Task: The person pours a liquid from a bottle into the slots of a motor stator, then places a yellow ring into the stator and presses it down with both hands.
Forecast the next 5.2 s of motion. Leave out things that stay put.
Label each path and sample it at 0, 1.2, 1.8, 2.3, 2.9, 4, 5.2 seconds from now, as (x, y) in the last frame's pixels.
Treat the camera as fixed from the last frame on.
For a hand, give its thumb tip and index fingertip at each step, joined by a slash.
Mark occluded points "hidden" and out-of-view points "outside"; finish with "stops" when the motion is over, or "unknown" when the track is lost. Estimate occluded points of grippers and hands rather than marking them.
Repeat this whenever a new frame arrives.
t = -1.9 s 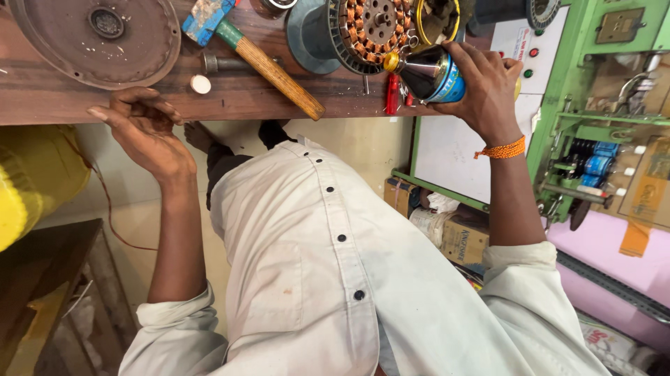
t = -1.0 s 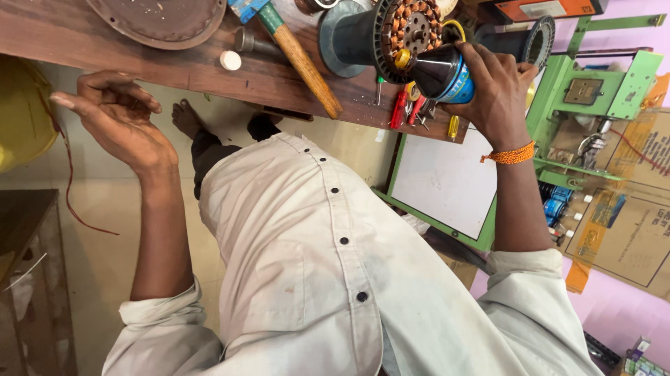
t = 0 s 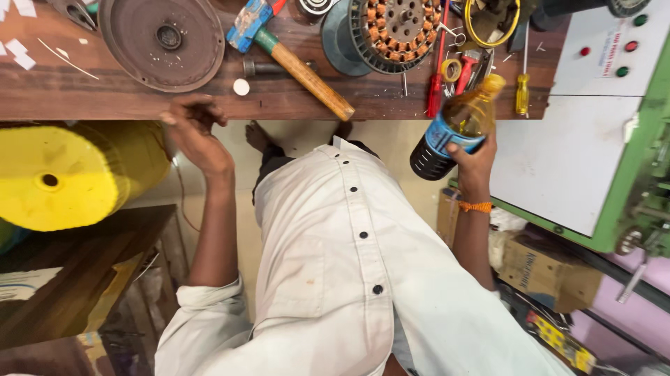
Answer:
plastic bottle of dark liquid with blue label: (452, 134) (553, 33) stops
copper-wound motor stator: (401, 23) (401, 23) (401, 23) (401, 23) outside outside outside
left hand: (161, 120)/(205, 105) (357, 109)/(347, 105) (237, 123)/(257, 107) (233, 119)/(260, 106) (203, 153)/(231, 130) (269, 84)/(278, 88) (558, 63)/(587, 22)

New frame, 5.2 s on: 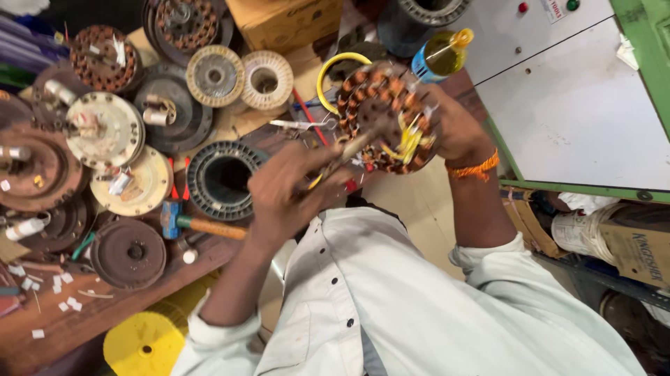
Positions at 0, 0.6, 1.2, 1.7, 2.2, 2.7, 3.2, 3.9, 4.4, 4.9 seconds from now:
copper-wound motor stator: (385, 117) outside hidden hidden hidden hidden hidden hidden outside outside
yellow metal ring: (345, 81) (345, 81) (345, 81) (345, 81) (345, 81) (345, 81) (345, 81) (345, 81) (338, 75) (275, 78)
small brown piece of sandpaper: hidden hidden hidden hidden hidden hidden (323, 111) (400, 130) (422, 190) (409, 175)
left hand: (346, 176)/(331, 149) outside unknown
right hand: (412, 126)/(404, 99) (450, 180)/(444, 180) (472, 183)/(465, 182) (411, 170)/(408, 170) (353, 156)/(349, 149) (326, 141)/(323, 128) (338, 107)/(325, 93) (417, 106)/(409, 103) (433, 180)/(424, 168) (408, 178)/(402, 165)

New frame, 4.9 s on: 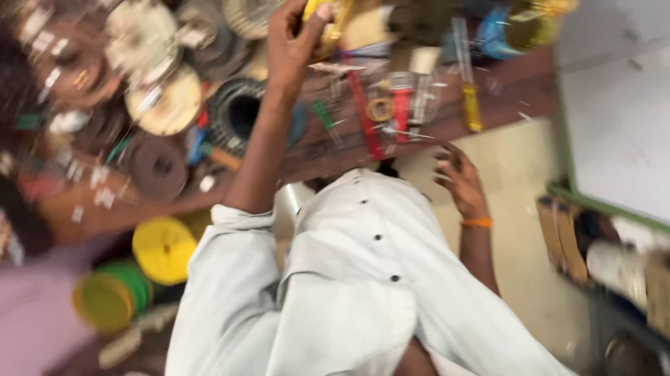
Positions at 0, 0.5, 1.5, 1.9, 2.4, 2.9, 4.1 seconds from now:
yellow metal ring: (328, 23) (230, 124) (241, 79) (256, 109) (236, 82) (247, 83) (243, 100)
small brown piece of sandpaper: (447, 159) (398, 131) hidden hidden hidden hidden hidden
left hand: (324, 12)/(327, 11) (204, 121)/(225, 128) (236, 86)/(224, 63) (240, 93)/(199, 66) (229, 98)/(219, 72) (248, 82)/(215, 43) (238, 105)/(235, 90)
right hand: (444, 162)/(443, 147) (399, 135)/(395, 130) (270, 106)/(253, 96) (290, 108)/(279, 99) (274, 98)/(271, 81) (281, 112)/(267, 85) (276, 103)/(273, 101)

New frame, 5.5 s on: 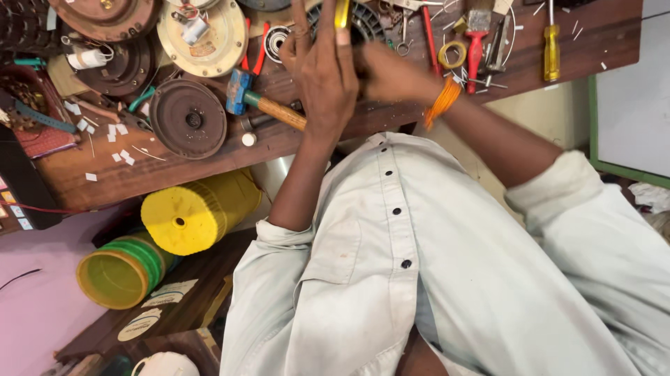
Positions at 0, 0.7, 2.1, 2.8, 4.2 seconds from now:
left hand: (341, 28)/outside (331, 59)/(321, 19) (333, 50)/(324, 11) (344, 55)/(331, 35) (355, 39)/(327, 12)
right hand: (359, 57)/(350, 47) (359, 69)/(347, 53) (364, 47)/(354, 37) (358, 82)/(352, 73) (364, 84)/(365, 72)

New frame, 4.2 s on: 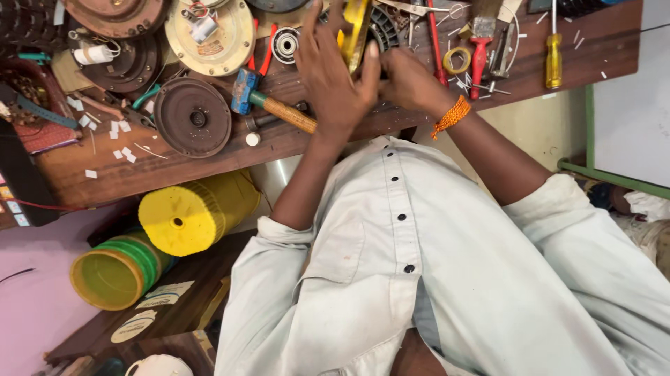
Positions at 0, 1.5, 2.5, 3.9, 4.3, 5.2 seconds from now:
yellow metal ring: (355, 31) (359, 25) (362, 34) (344, 11) (339, 12) outside
left hand: (367, 44)/(339, 16) (360, 43)/(319, 3) (355, 40)/outside (343, 21)/outside (335, 34)/outside (339, 2)/outside
right hand: (371, 89)/(372, 77) (368, 73)/(366, 63) (369, 89)/(365, 74) (362, 67)/(355, 52) (359, 51)/(354, 47) (352, 32)/(347, 17)

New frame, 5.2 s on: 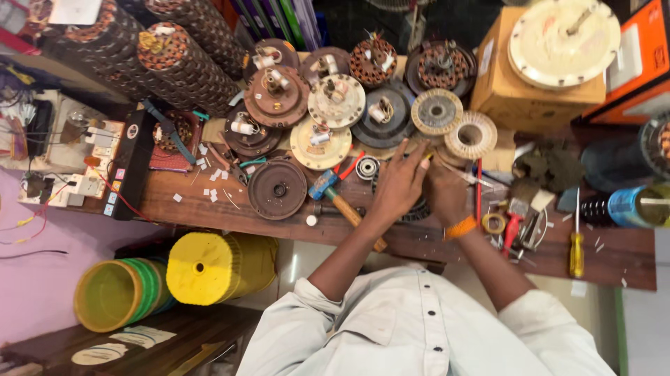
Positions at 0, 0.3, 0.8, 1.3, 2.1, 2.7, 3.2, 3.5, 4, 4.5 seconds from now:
yellow metal ring: (427, 159) (424, 159) (423, 168) (430, 170) (420, 184) (420, 191) (424, 178) (426, 169) (421, 179) (420, 163)
left hand: (425, 164)/(425, 140) (421, 165)/(423, 143) (419, 181)/(419, 158) (431, 180)/(427, 156) (418, 191)/(414, 168) (438, 176)/(431, 161) (421, 176)/(421, 171) (423, 177)/(424, 161) (419, 186)/(419, 161) (430, 168)/(414, 140)
right hand: (423, 183)/(423, 173) (428, 185)/(426, 182) (416, 194)/(414, 193) (420, 215)/(415, 200) (427, 204)/(425, 202) (426, 209)/(426, 201) (420, 205)/(422, 198) (420, 217)/(422, 210) (421, 208)/(419, 195) (424, 188)/(421, 178)

